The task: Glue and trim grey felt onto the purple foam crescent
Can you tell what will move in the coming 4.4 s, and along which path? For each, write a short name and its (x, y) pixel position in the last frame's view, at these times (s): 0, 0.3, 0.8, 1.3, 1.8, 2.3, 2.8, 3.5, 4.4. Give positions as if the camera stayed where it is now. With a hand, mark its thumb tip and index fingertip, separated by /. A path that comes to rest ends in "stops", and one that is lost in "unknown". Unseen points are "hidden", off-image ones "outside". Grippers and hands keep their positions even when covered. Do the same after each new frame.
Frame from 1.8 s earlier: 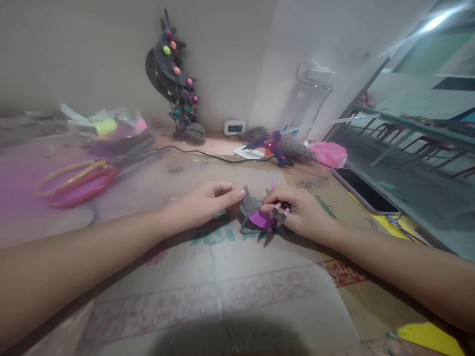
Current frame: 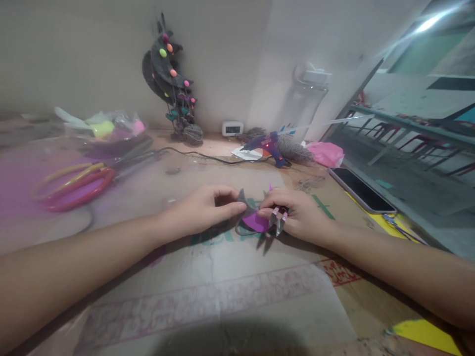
small thread snips: (277, 221) (278, 221) (280, 219) (282, 221) (284, 221) (281, 244) (277, 240) (259, 207) (258, 204)
right hand: (258, 212)/(263, 218) (259, 212)/(260, 215) (261, 209)/(265, 215) (261, 211)/(265, 216) (265, 207)/(260, 206) (271, 217)/(253, 213) (263, 218)/(256, 211) (264, 210)/(258, 200) (262, 209)/(256, 198)

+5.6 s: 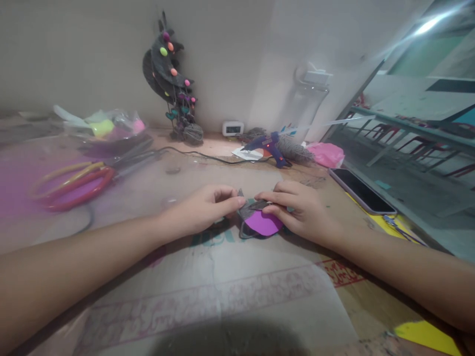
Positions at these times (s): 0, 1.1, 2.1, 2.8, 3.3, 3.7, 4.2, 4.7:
purple foam crescent with grey felt: (260, 222) (260, 224) (263, 224) (263, 223) (264, 223) (263, 229) (264, 238) (265, 232)
small thread snips: (260, 205) (259, 206) (263, 203) (262, 200) (265, 199) (269, 212) (262, 220) (259, 211)
right hand: (264, 209)/(257, 198) (262, 211)/(257, 201) (267, 208)/(260, 198) (266, 205)/(259, 197) (268, 207)/(262, 197) (261, 222)/(260, 210) (261, 233)/(255, 215) (262, 216)/(255, 204)

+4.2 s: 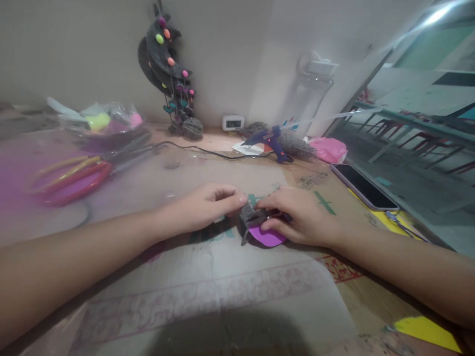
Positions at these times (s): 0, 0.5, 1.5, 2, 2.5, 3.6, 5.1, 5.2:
purple foam crescent with grey felt: (264, 234) (265, 228) (264, 230) (264, 230) (263, 230) (264, 227) (266, 204) (266, 203)
small thread snips: (263, 216) (259, 207) (256, 209) (257, 209) (255, 209) (259, 207) (257, 173) (257, 173)
thin grey felt strip: hidden (247, 236) (245, 238) (246, 239) (246, 239) (248, 239) (244, 221) (245, 222)
left hand: (249, 199)/(237, 216) (249, 199)/(235, 217) (249, 202)/(237, 218) (250, 201)/(237, 219) (249, 202)/(236, 218) (250, 200)/(238, 217) (237, 180)/(229, 196) (239, 181)/(230, 198)
right hand: (261, 229)/(256, 211) (262, 212)/(256, 200) (259, 214)/(256, 204) (260, 213)/(256, 204) (259, 215)/(255, 204) (264, 211)/(258, 201) (269, 176)/(270, 178) (270, 175)/(273, 175)

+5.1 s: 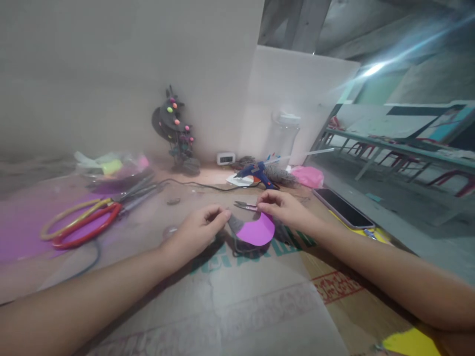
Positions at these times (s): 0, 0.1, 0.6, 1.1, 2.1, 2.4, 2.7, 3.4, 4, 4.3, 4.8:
purple foam crescent with grey felt: (257, 231) (257, 230) (258, 222) (254, 214) (248, 203) stops
blue hot glue gun: (256, 172) (256, 172) (257, 173) (258, 170) (277, 219) (275, 220) (274, 220) (275, 221) (275, 219) stops
thin grey felt strip: (239, 249) (240, 250) (240, 249) (240, 245) stops
left hand: (231, 212)/(225, 227) (232, 213)/(225, 228) (233, 216)/(227, 230) (231, 212)/(220, 226) (225, 207)/(217, 221) stops
right hand: (258, 206)/(259, 207) (258, 205)/(261, 205) (268, 182)/(269, 169) (254, 179)/(259, 182) (269, 229)/(273, 228) (267, 229)/(269, 223) (266, 231)/(265, 223) (266, 231)/(268, 227) (266, 229)/(271, 224) (267, 228)/(274, 226) (267, 226)/(267, 220)

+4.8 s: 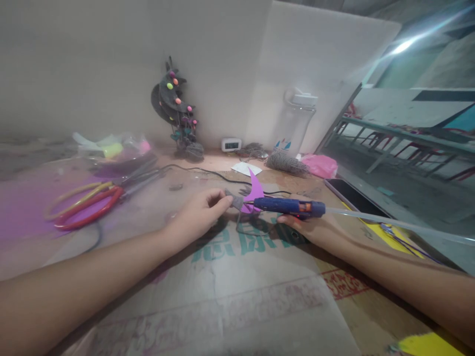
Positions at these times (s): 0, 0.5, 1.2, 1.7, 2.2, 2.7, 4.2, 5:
purple foam crescent with grey felt: (254, 194) (253, 195) (260, 199) (271, 204) (269, 206) (255, 183) (258, 214) (261, 219)
blue hot glue gun: (285, 206) (285, 206) (302, 181) (291, 159) (264, 157) stops
thin grey felt strip: (244, 231) (245, 232) (247, 233) (252, 236) (251, 236) (245, 216) hidden hidden
left hand: (232, 198)/(219, 211) (233, 199)/(220, 213) (234, 198)/(226, 213) (238, 202)/(229, 216) (239, 203)/(231, 217) (227, 189)/(218, 205) (236, 204)/(226, 217) (238, 207)/(229, 220)
right hand: (275, 216)/(275, 209) (275, 214)/(272, 206) (293, 187)/(292, 205) (281, 167)/(283, 172) (263, 164)/(267, 165) (276, 178)/(277, 178) (263, 198)/(259, 203) (262, 202)/(261, 207)

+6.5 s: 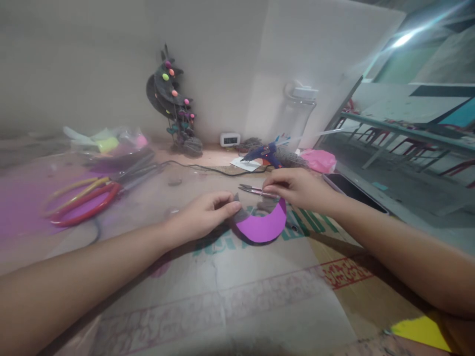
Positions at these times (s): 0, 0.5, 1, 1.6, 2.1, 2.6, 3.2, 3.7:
purple foam crescent with grey felt: (263, 227) (270, 230) (269, 219) (266, 212) (265, 216) (267, 214) (267, 217) (269, 220)
thin grey felt strip: (264, 201) (264, 196) (262, 181) (271, 182) (266, 191) (277, 179) (288, 166) hidden
left hand: (243, 203)/(228, 217) (243, 204)/(232, 218) (239, 197)/(226, 211) stops
right hand: (266, 189)/(267, 194) (265, 185)/(269, 191) (273, 176)/(264, 167) (270, 185)/(265, 181) (264, 190)/(258, 183) (264, 216)/(242, 193) (297, 160)/(291, 163) unknown

